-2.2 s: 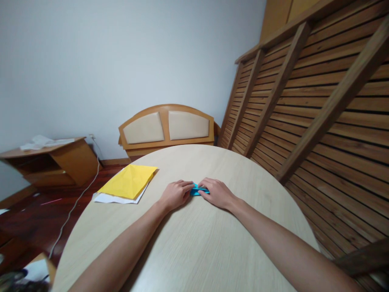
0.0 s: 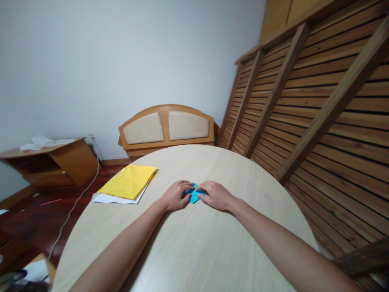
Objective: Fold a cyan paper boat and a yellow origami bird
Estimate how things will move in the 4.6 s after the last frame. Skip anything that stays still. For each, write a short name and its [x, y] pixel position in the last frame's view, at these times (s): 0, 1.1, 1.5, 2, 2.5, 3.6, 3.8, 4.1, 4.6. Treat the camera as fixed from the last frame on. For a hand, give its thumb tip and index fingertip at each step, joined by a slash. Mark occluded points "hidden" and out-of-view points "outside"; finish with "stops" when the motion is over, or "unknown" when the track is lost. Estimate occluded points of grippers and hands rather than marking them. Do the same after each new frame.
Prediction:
left hand: [191, 196]/[198, 189] [193, 198]/[197, 191] [194, 202]/[197, 190] [195, 205]/[196, 186] [192, 193]/[195, 186] [188, 193]/[189, 198] stops
right hand: [198, 196]/[195, 193] [198, 199]/[196, 187] [196, 207]/[196, 185] [196, 207]/[195, 185] [197, 207]/[195, 186] [198, 206]/[193, 191] [199, 205]/[194, 190] stops

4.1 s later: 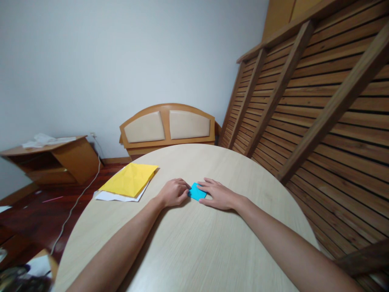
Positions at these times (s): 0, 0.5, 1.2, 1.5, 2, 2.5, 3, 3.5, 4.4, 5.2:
left hand: [189, 192]/[191, 195] [188, 193]/[192, 195] [193, 198]/[199, 191] [194, 197]/[199, 192] [192, 192]/[196, 193] [191, 189]/[192, 192] [190, 191]/[196, 189] [191, 192]/[196, 189] [195, 200]/[199, 190] [195, 200]/[198, 191]
right hand: [200, 203]/[195, 188] [201, 202]/[196, 188] [203, 200]/[198, 187] [206, 198]/[201, 194] [206, 193]/[205, 194] [206, 188]/[205, 191] [207, 188]/[201, 188] [203, 192]/[196, 189] [199, 204]/[195, 187] [200, 204]/[195, 187]

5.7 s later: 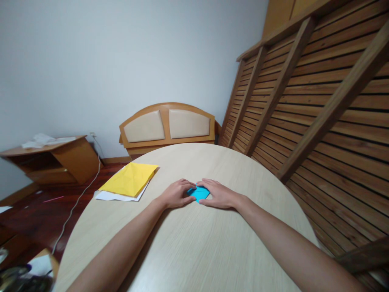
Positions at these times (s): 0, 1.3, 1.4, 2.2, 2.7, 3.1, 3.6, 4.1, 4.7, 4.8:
cyan folded paper: [199, 193] [200, 193] [200, 193] [198, 189] [197, 187] [197, 186] [197, 184] [197, 188] stops
left hand: [196, 199]/[198, 190] [195, 197]/[196, 191] [195, 197]/[196, 191] [193, 191]/[195, 190] [192, 188]/[193, 188] [192, 187]/[193, 187] [189, 185]/[188, 187] [191, 189]/[191, 190] [193, 190]/[195, 190] [193, 191]/[195, 191]
right hand: [200, 203]/[195, 187] [200, 201]/[199, 190] [201, 200]/[199, 190] [199, 191]/[199, 189] [200, 189]/[200, 189] [200, 186]/[199, 186] [203, 183]/[200, 184] [201, 188]/[202, 189] stops

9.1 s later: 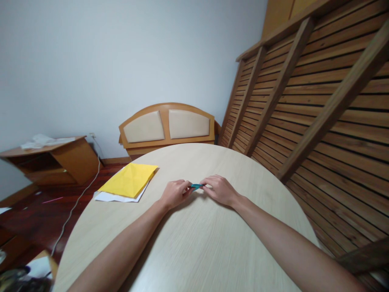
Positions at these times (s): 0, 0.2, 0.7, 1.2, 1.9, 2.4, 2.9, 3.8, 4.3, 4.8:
left hand: [192, 188]/[191, 189] [194, 189]/[190, 192] [192, 189]/[190, 193] [193, 191]/[191, 195] [194, 190]/[191, 193] [195, 189]/[195, 187] [195, 191]/[199, 185] [193, 192]/[202, 177] stops
right hand: [202, 188]/[200, 187] [202, 189]/[199, 188] [202, 186]/[198, 188] [200, 190]/[197, 190] [199, 187]/[196, 186] [200, 184]/[201, 183] [200, 186]/[198, 182] stops

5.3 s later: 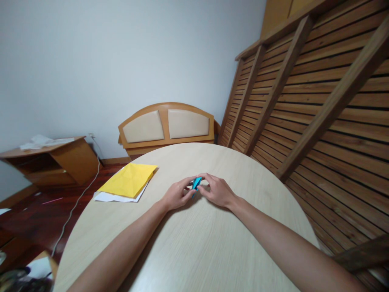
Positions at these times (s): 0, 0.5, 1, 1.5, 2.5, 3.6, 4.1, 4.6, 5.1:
cyan folded paper: [197, 183] [195, 186] [194, 188] [193, 187] [194, 186] [195, 186] [195, 186] [196, 190] [198, 194]
left hand: [195, 191]/[199, 177] [192, 187]/[198, 176] [187, 189]/[197, 177] [189, 190]/[196, 176] [194, 186]/[193, 178] [194, 184]/[194, 187] [193, 183]/[193, 188] [195, 188]/[193, 193] [198, 191]/[194, 197]
right hand: [199, 187]/[196, 179] [202, 188]/[195, 179] [202, 189]/[192, 184] [202, 190]/[191, 186] [198, 190]/[194, 175] [199, 191]/[197, 187] [200, 187]/[199, 186] [198, 188]/[199, 190] [197, 188]/[196, 192]

